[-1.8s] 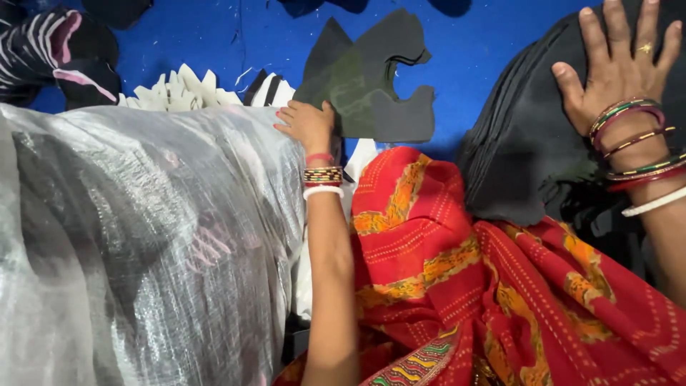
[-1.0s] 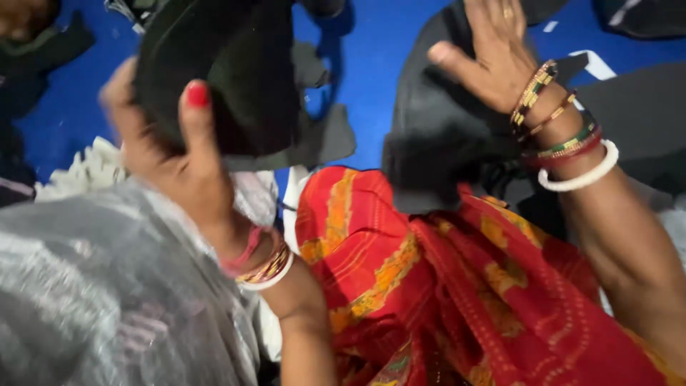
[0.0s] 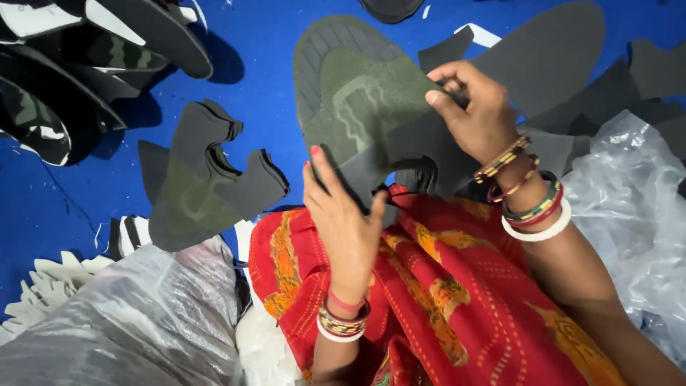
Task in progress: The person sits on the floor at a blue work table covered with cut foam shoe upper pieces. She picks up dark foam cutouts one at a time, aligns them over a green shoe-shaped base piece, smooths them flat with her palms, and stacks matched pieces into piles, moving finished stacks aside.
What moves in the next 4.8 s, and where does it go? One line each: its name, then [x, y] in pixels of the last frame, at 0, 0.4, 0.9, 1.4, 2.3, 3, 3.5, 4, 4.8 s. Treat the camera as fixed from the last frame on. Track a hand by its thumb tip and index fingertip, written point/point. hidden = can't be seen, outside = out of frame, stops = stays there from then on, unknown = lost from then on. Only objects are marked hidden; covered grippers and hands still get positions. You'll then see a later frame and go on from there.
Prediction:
dark grey foam toe cutout: [541, 59] [560, 47] [533, 71] [507, 67] [396, 150] [361, 116] [361, 109] [363, 100] [352, 101]
left hand: [384, 194]/[310, 151] [397, 198]/[312, 156] [368, 178]/[300, 137] [410, 173]/[372, 124] [353, 175]/[335, 138] [311, 138]/[286, 111] [308, 136]/[284, 128] [299, 147]/[300, 148] [369, 143]/[334, 106]
right hand: [433, 94]/[437, 76] [518, 72]/[533, 54] [559, 76]/[597, 62] [544, 50]/[579, 26] [423, 133]/[426, 90] [375, 81]/[374, 45] [374, 81]/[390, 47] [418, 88]/[421, 63] [374, 158]/[377, 109]

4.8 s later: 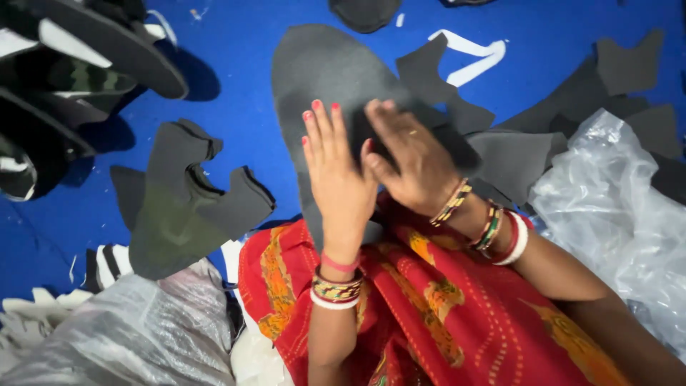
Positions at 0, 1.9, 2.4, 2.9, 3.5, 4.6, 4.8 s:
dark grey foam toe cutout: [348, 99] [340, 113] [340, 113] hidden hidden hidden hidden
green and grey shoe upper: [184, 209] [184, 209] [169, 208] [190, 254] [382, 110] [366, 100] [366, 100]
dark grey foam toe cutout: hidden hidden hidden hidden hidden [395, 120] [410, 151]
left hand: [368, 142]/[331, 105] [167, 209]/[122, 238] [136, 226]/[126, 218] [62, 286]/outside [396, 195]/[321, 134] [423, 190]/[357, 125] [401, 187]/[302, 121]

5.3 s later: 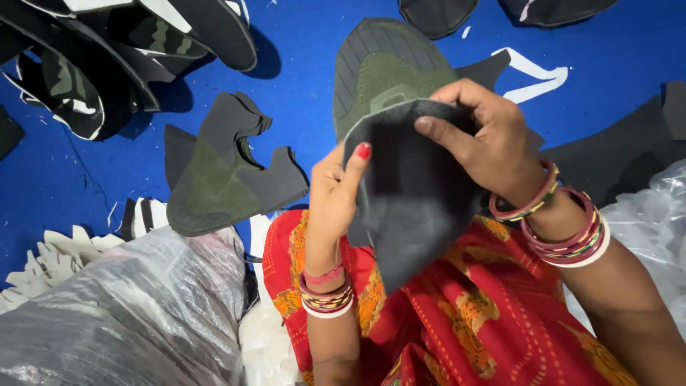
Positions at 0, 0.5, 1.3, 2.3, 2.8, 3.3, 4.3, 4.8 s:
dark grey foam toe cutout: [413, 188] [426, 164] [405, 110] [406, 104] [407, 94] [416, 102] [410, 100] [371, 95]
left hand: [358, 144]/[380, 130] [384, 149]/[383, 125] [409, 133]/[346, 61] [339, 130]/[321, 106] [346, 138]/[353, 81] [422, 146]/[356, 88] [417, 144]/[355, 89] [412, 159]/[369, 110]
right hand: [415, 130]/[422, 108] [435, 109]/[424, 87] [399, 99]/[397, 34] [451, 104]/[464, 64] [452, 100]/[452, 91] [458, 124]/[477, 99] [444, 108]/[499, 46] [394, 114]/[376, 78]

